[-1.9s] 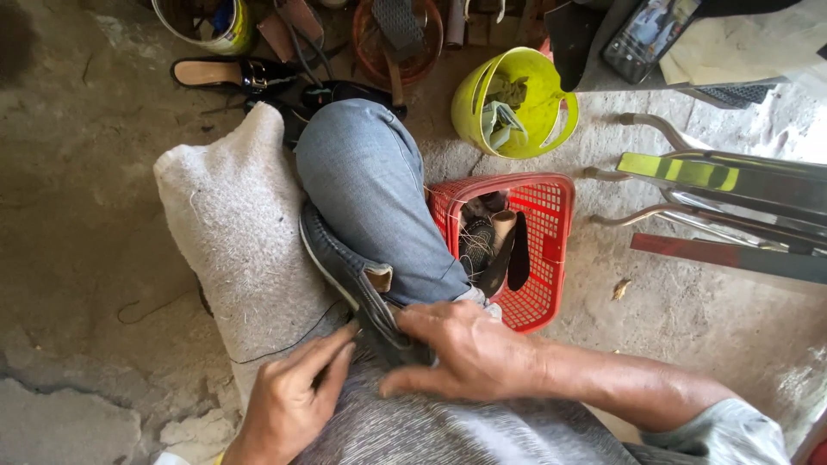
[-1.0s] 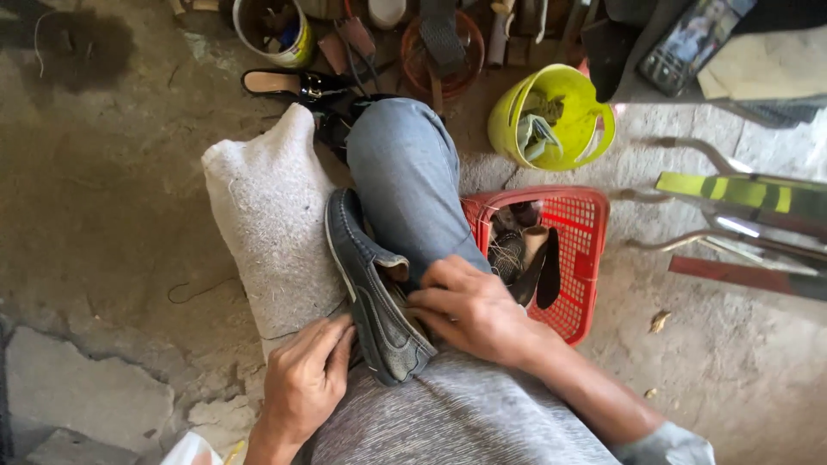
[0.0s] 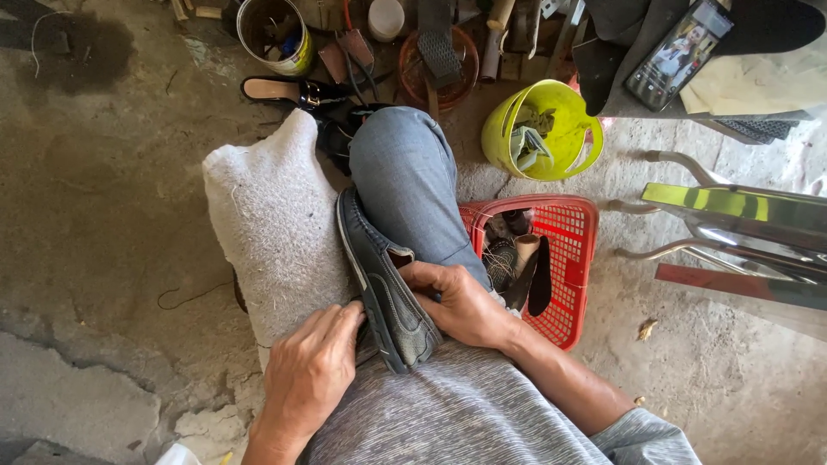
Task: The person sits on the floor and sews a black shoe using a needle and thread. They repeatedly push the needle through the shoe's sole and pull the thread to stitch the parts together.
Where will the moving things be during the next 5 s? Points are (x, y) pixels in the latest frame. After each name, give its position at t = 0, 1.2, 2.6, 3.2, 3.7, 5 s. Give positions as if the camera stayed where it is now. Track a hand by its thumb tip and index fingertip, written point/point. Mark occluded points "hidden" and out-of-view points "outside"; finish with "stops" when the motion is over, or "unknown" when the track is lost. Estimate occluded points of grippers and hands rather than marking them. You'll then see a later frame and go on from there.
black loafer shoe: (386, 280) (409, 279) (403, 265) (403, 264) (390, 243) (398, 228)
sewing awl needle: hidden (296, 374) (356, 344) (402, 306) hidden (378, 295)
black thread: hidden (323, 329) (289, 345) (276, 347) (271, 351) (287, 301)
left hand: (357, 320)/(358, 308) (320, 353)/(309, 388) (376, 348)/(369, 356) (387, 294)/(401, 278) (375, 310)/(382, 308) (362, 291)/(372, 277)
right hand: (399, 295)/(383, 289) (481, 305)/(467, 306) (446, 319)/(428, 279) (466, 284)/(432, 267) (429, 318)/(432, 258) (510, 157)/(508, 184)

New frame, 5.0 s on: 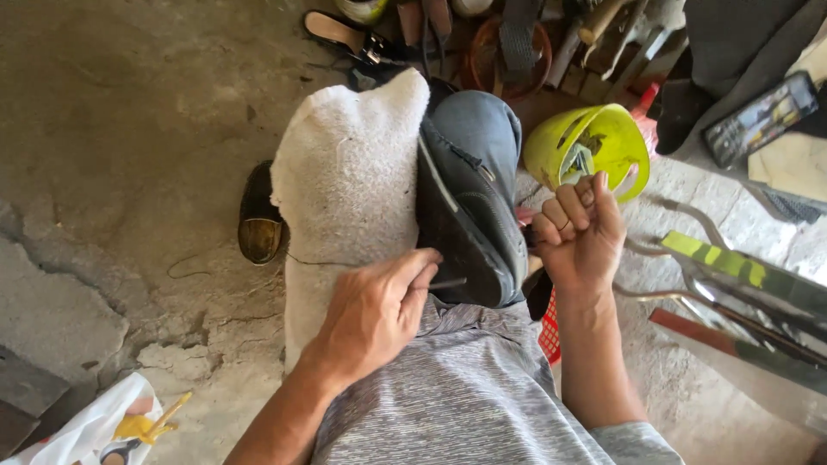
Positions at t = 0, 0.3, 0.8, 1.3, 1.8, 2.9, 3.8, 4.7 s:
black loafer shoe: (470, 220) (479, 213) (483, 208) (495, 228) (498, 222) (486, 226) (476, 216) (476, 197)
sewing awl needle: (443, 284) (437, 286) (465, 277) (480, 289) (497, 302) (567, 275) (453, 264) hidden
black thread: (329, 264) (335, 274) (339, 286) (348, 276) hidden (353, 265) stops
left hand: (428, 276)/(440, 264) (450, 276)/(470, 251) (474, 254)/(489, 236) (515, 301)/(522, 274) (480, 343)/(500, 297) (533, 311)/(564, 283) (411, 295)/(448, 262) (451, 273)/(475, 244)
right hand: (604, 178)/(591, 205) (600, 174)/(596, 198) (563, 183)/(570, 205) (569, 321)/(544, 259) (586, 293)/(580, 298) (582, 296)/(533, 256) (481, 301)/(505, 292) (494, 285)/(505, 257)

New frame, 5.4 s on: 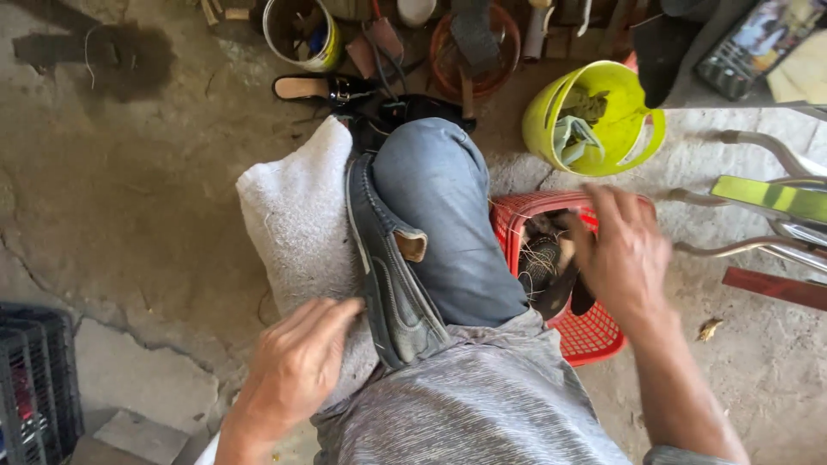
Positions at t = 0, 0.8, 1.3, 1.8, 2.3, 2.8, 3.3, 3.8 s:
black loafer shoe: (392, 265) (401, 275) (402, 272) (408, 271) (414, 262) (414, 262) (408, 258) (408, 251)
sewing awl needle: hidden hidden hidden hidden (334, 341) (327, 342) (366, 332) (408, 322)
black thread: hidden hidden hidden (361, 312) (361, 305) (351, 304) (322, 322) (291, 336)
left hand: (344, 323)/(358, 302) (361, 322)/(372, 309) (369, 320)/(372, 302) (391, 360)/(342, 345) (355, 347)/(333, 356) (357, 340)/(349, 321) (400, 384)/(385, 409) (392, 299)/(387, 289)
right hand: (559, 219)/(574, 198) (436, 301)/(422, 290) (421, 307)/(402, 294) (442, 307)/(422, 281) (508, 277)/(489, 265) (466, 405)/(464, 293) (424, 328)/(438, 259) (468, 303)/(459, 225)

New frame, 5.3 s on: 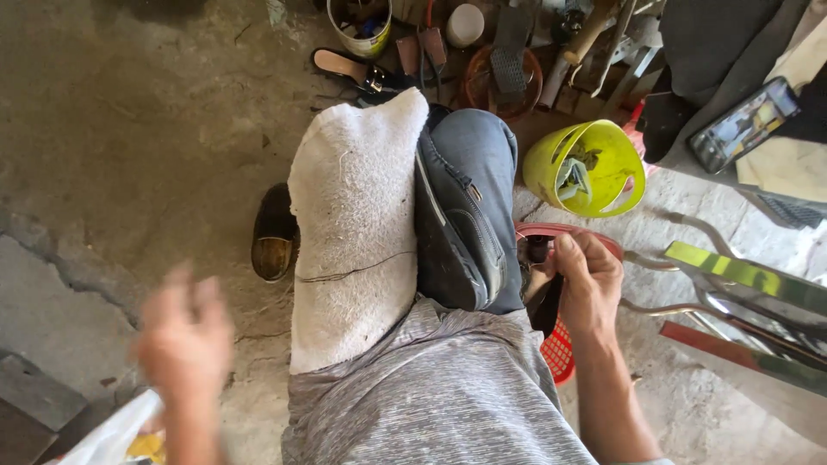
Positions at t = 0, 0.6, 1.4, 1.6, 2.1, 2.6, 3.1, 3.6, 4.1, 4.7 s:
sewing awl needle: hidden (425, 314) (473, 313) (449, 312) (453, 259) (516, 277) (489, 276) hidden hidden hidden
left hand: (207, 284)/(187, 266) (435, 291)/(448, 271) (470, 279)/(482, 261) (460, 279)/(468, 263) (424, 291)/(436, 262) (475, 314)/(504, 279) (448, 314)/(482, 280) (423, 312)/(456, 277) (435, 301)/(466, 271) (440, 304)/(467, 269)
right hand: (561, 237)/(557, 268) (647, 226)/(632, 244) (592, 209)/(593, 240) (567, 274)/(525, 232) (549, 299)/(518, 259) (562, 287)/(532, 259) (527, 296)/(507, 281) (480, 304)/(476, 297) (482, 291)/(519, 300) (483, 290)/(508, 299)

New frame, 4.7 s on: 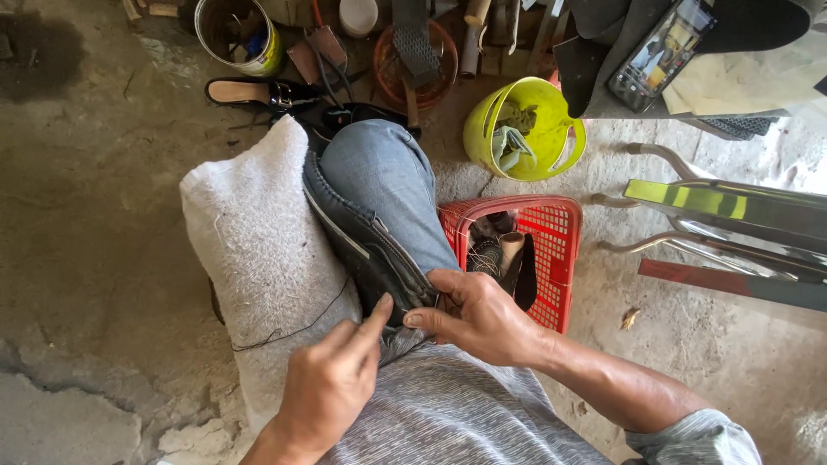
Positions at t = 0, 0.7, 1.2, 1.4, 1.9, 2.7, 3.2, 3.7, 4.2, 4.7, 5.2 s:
black loafer shoe: (368, 245) (359, 248) (345, 262) (344, 262) (342, 261) (342, 261) (340, 263) (339, 264) (349, 267) (342, 267) (352, 266)
sewing awl needle: hidden hidden hidden hidden hidden hidden hidden hidden hidden (268, 363) (307, 356)
black thread: (287, 333) hidden hidden hidden hidden hidden hidden hidden (254, 343) (276, 329) (293, 325)
left hand: (375, 339)/(388, 300) (353, 339)/(358, 315) (319, 336)/(322, 323) (316, 336)/(316, 322) (314, 337)/(314, 322) (317, 336)/(319, 325) (309, 342)/(320, 316) (305, 340)/(316, 318) (346, 351)/(330, 326) (328, 372)/(259, 387) (333, 364)/(296, 379)
right hand: (406, 320)/(438, 319) (386, 345)/(416, 329) (503, 241)/(512, 222) (396, 292)/(390, 275) (401, 316)/(399, 300) (421, 302)/(412, 311) (366, 310)/(347, 301) (361, 327)/(335, 310) (399, 305)/(395, 310) (382, 317)/(378, 317) (474, 275)/(500, 292)

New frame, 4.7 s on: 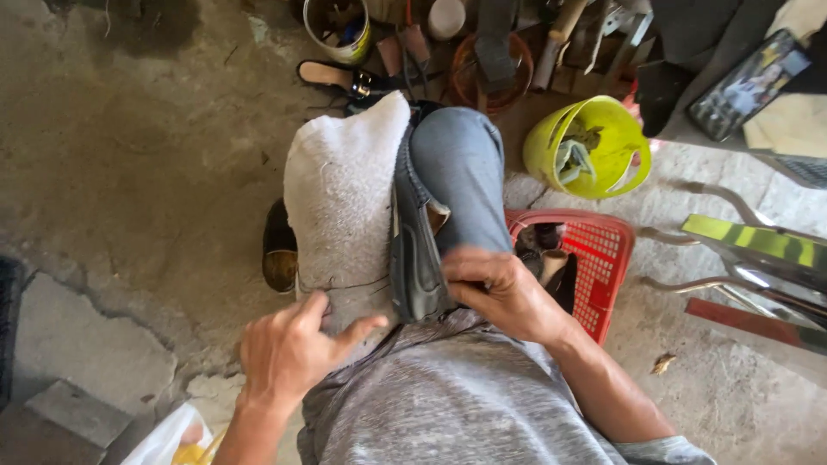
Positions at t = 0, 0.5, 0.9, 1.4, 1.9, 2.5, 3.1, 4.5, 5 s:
black loafer shoe: (419, 232) (427, 234) (427, 234) (427, 230) (431, 229) (434, 231) (445, 233) (448, 226) (460, 222)
sewing awl needle: (328, 314) (363, 315) (335, 325) (412, 305) (419, 298) (441, 268) (233, 378) (444, 318) (464, 326)
black thread: (339, 285) (349, 289) (332, 293) (333, 292) (323, 295) (307, 303) (328, 289) (348, 287) (356, 285)
left hand: (381, 332)/(315, 336) (387, 325)/(347, 336) (371, 321)/(372, 312) (407, 335)/(398, 358) (422, 329)/(402, 340) (425, 264)/(436, 249) (276, 369)/(274, 376) (434, 299)/(458, 268) (458, 290)/(474, 267)
right hand: (444, 287)/(439, 287) (526, 273)/(550, 293) (561, 307)/(561, 328) (434, 309)/(470, 236) (447, 303)/(476, 227) (469, 285)/(477, 220) (456, 282)/(483, 217) (598, 179)/(603, 206) (589, 200)/(593, 226)

